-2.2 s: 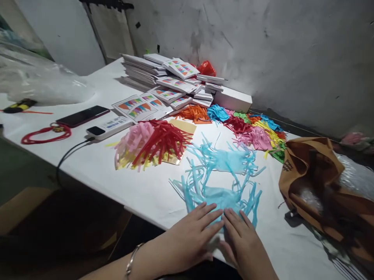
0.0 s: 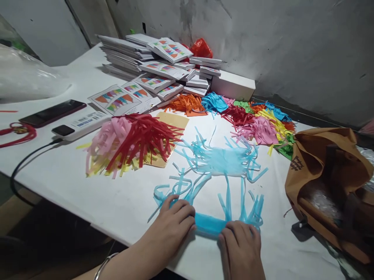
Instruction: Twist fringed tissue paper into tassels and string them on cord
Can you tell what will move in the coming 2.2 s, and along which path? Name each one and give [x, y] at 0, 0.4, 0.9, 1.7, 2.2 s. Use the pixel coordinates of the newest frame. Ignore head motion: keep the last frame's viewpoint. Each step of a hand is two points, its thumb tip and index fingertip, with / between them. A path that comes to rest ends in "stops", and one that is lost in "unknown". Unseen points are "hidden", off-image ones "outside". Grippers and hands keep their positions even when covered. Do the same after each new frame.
light blue fringed tissue paper sheet: [209, 225] [207, 223] [203, 226] [203, 229] [199, 229]
left hand: [194, 219]/[194, 229] [194, 210]/[191, 217] [198, 222]/[195, 230] stops
right hand: [225, 234]/[220, 235] [222, 222]/[220, 218] [215, 234]/[207, 231] [216, 233]/[210, 232] [210, 233]/[202, 236]

